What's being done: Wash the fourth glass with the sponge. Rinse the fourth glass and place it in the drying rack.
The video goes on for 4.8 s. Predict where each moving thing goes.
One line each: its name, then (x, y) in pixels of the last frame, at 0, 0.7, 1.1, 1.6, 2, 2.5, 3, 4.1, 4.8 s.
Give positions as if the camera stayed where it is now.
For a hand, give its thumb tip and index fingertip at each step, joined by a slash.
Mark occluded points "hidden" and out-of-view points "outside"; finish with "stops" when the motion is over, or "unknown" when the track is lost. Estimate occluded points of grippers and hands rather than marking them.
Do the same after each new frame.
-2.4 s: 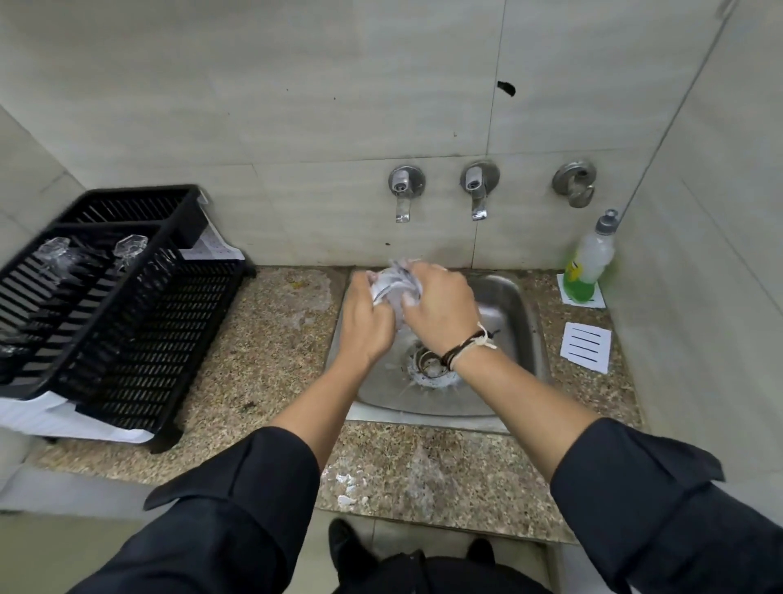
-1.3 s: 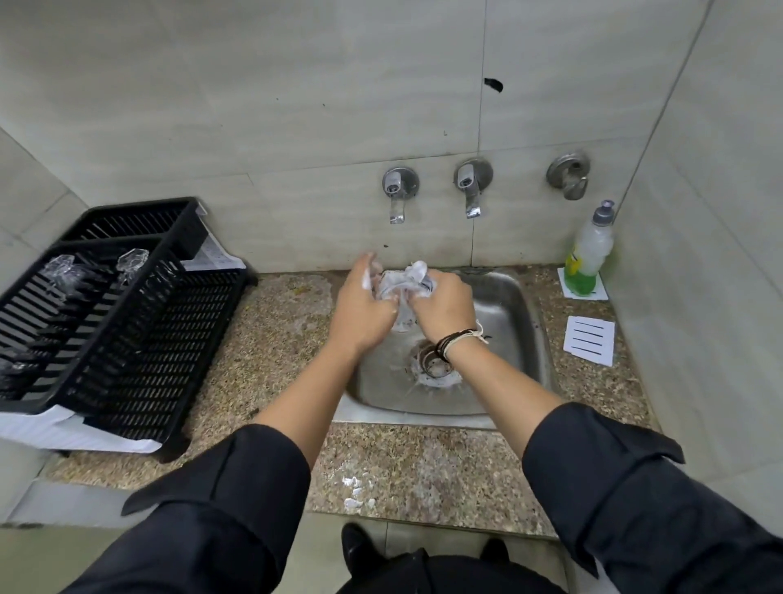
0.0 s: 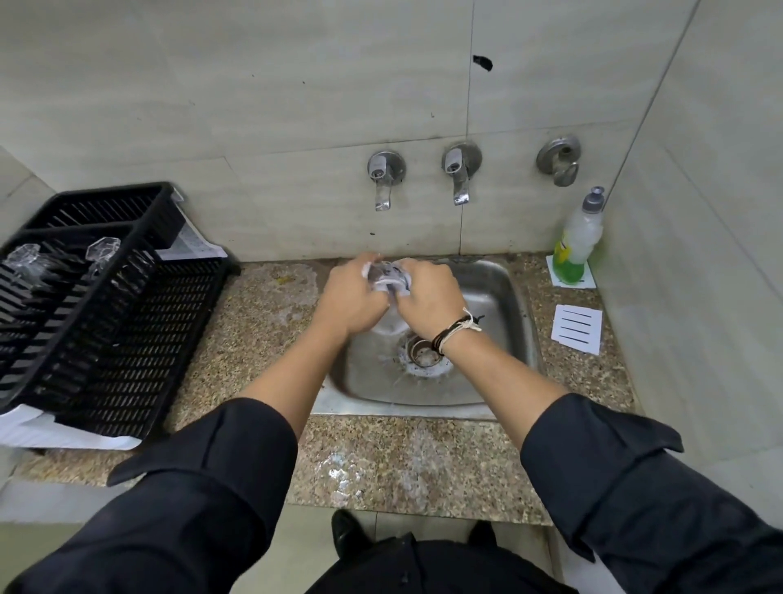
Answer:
small clear glass cup: (380, 276) (369, 273) (361, 271) (334, 283) (352, 277) (390, 267) (467, 296) (399, 271) (376, 277)
soapy grey sponge pad: (396, 280) (402, 284) (402, 274) (387, 268) (398, 259) (440, 256) (576, 319) hidden hidden
left hand: (381, 287)/(387, 262) (367, 297)/(375, 280) (375, 281)/(372, 274) (362, 275)/(357, 265) (373, 274)/(370, 264) (404, 267)/(407, 258) (468, 292)/(462, 294) (394, 282)/(390, 277) (373, 285)/(369, 283)
right hand: (398, 286)/(400, 287) (388, 295)/(389, 299) (389, 289)/(383, 279) (399, 281)/(385, 261) (408, 270)/(392, 250) (452, 267)/(438, 249) (582, 322)/(577, 322) (459, 160)/(475, 171) (431, 235)/(430, 232)

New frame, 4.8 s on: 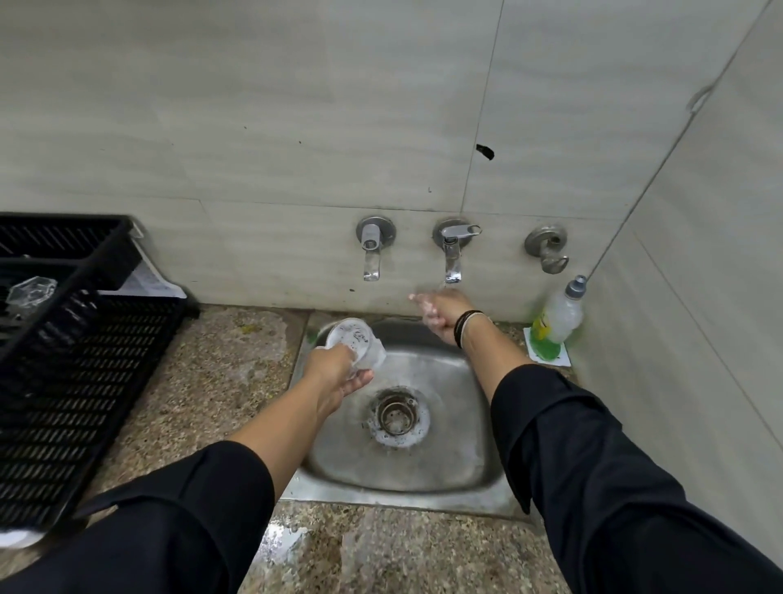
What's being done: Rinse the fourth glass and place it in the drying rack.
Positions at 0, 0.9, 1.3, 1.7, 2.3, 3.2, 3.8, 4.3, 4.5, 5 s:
small clear glass cup: (356, 345) (338, 361) (338, 364) (336, 369) (323, 369) (440, 315) (434, 300) (437, 305) (448, 306) (437, 311)
left hand: (352, 356)/(348, 350) (335, 372)/(326, 365) (336, 378)/(326, 370) (334, 382)/(325, 374) (321, 379)/(313, 373) (436, 319)/(450, 320) (425, 275)/(454, 286) (419, 287)/(459, 297) (427, 280)/(468, 293) (426, 286)/(454, 300)
right hand: (417, 306)/(416, 303) (412, 312)/(408, 308) (419, 302)/(404, 306) (412, 310)/(396, 303) (402, 296)/(400, 282) (427, 328)/(439, 306) (424, 306)/(439, 302) (442, 327)/(451, 293) (452, 329)/(461, 294) (437, 332)/(445, 299)

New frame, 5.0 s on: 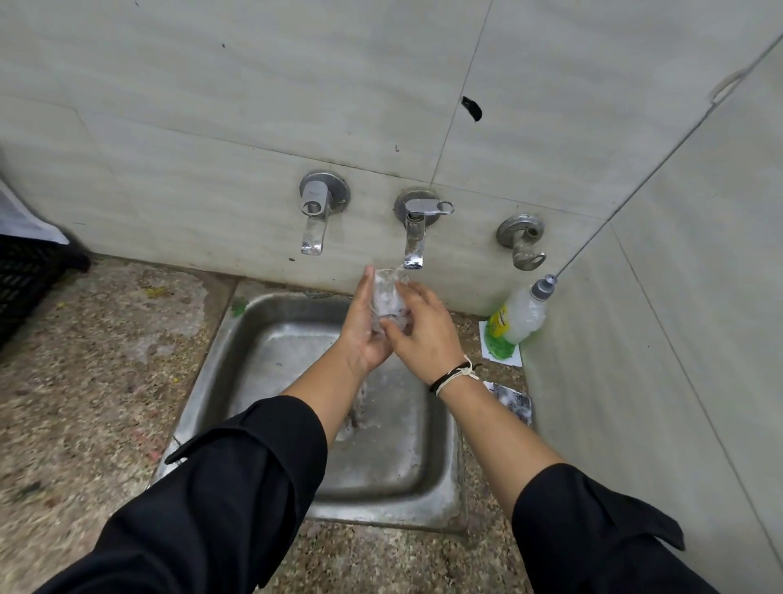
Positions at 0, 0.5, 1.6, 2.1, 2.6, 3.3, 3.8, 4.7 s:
small clear glass cup: (389, 299) (382, 305) (375, 288) (369, 298) (378, 301) (378, 324) (415, 317) (390, 302)
left hand: (380, 268)/(411, 287) (364, 265)/(404, 284) (358, 280)/(391, 278) (349, 285)/(390, 289) (368, 270)/(390, 276) (367, 301)/(385, 311) (419, 302)/(421, 296) (410, 295)/(407, 286)
right hand: (386, 323)/(401, 286) (408, 300)/(393, 283) (411, 289)/(390, 278) (410, 302)/(387, 288) (395, 302)/(379, 283) (368, 285)/(358, 298) (404, 284)/(394, 284) (379, 326)/(397, 279)

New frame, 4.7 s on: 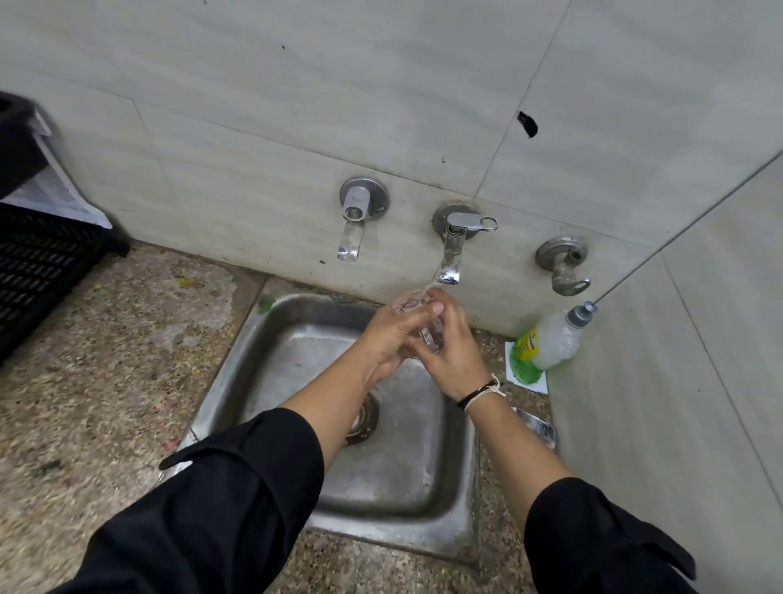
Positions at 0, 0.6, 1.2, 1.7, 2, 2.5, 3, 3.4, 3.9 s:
small clear glass cup: (420, 315) (402, 305) (409, 327) (403, 315) (399, 318) (407, 297) (405, 298) (405, 309) (410, 321)
left hand: (442, 309)/(437, 300) (412, 307)/(420, 303) (421, 328)/(421, 323) (418, 281)/(423, 292) (396, 292)/(417, 307) (392, 292)/(415, 292) (390, 303)/(412, 299) (377, 310)/(403, 306) (385, 337)/(404, 330)
right hand: (407, 338)/(428, 292) (400, 362)/(396, 300) (415, 354)/(405, 311) (400, 301)/(402, 298) (402, 286)/(393, 310) (404, 357)/(389, 310) (412, 361)/(393, 323) (410, 363)/(393, 337) (403, 367)/(396, 357)

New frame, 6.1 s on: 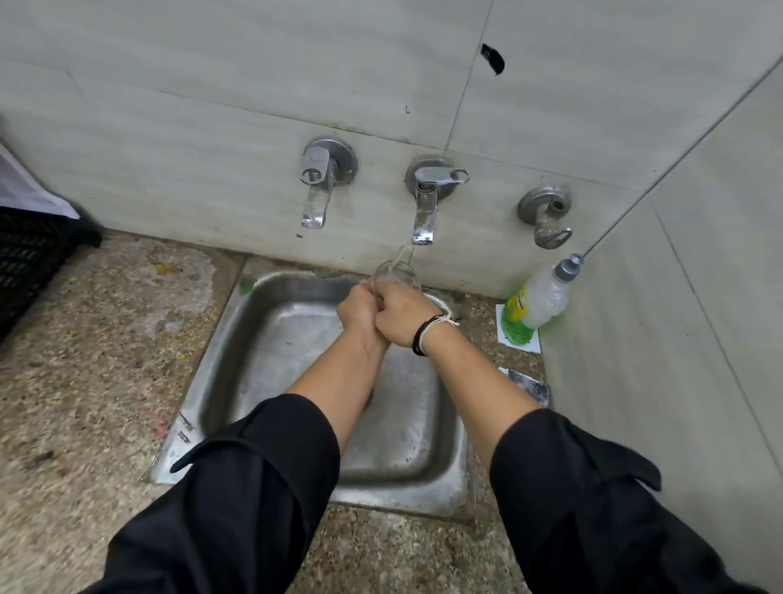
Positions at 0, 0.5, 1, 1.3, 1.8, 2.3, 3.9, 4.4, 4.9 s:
small clear glass cup: (395, 279) (393, 278) (398, 271) (398, 275) (400, 260) (404, 255) (410, 266) (404, 266) (396, 264)
right hand: (384, 313)/(373, 306) (374, 309)/(362, 294) (371, 280)/(374, 301) (399, 311)/(388, 294) (384, 309)/(383, 304) (395, 303)/(394, 282) (413, 302)/(396, 279) (392, 312)/(386, 299) (381, 303)/(369, 290)

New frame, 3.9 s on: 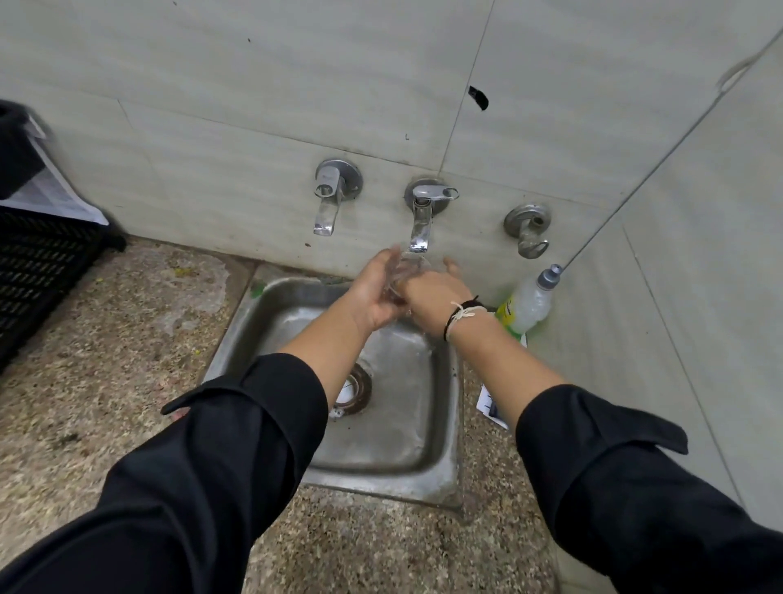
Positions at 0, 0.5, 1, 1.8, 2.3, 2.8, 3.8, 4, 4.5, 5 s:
small clear glass cup: (407, 272) (402, 272) (395, 270) (403, 261) (397, 284) (378, 285) (391, 285) (386, 273) (386, 294) (370, 277)
left hand: (398, 253)/(418, 266) (385, 270)/(398, 276) (384, 269)/(390, 280) (396, 244)/(409, 258) (398, 258)/(410, 271) (385, 268)/(390, 268) (369, 255)/(385, 271) (376, 269)/(383, 271) (373, 275)/(375, 273) (354, 265)/(375, 267)
right hand: (410, 304)/(395, 283) (390, 312)/(386, 301) (381, 304)/(370, 293) (401, 271)/(393, 277) (409, 256)/(411, 273) (388, 260)/(396, 271) (375, 289)/(381, 287) (373, 267)/(401, 261) (394, 259)/(395, 286) (391, 267)/(386, 265)

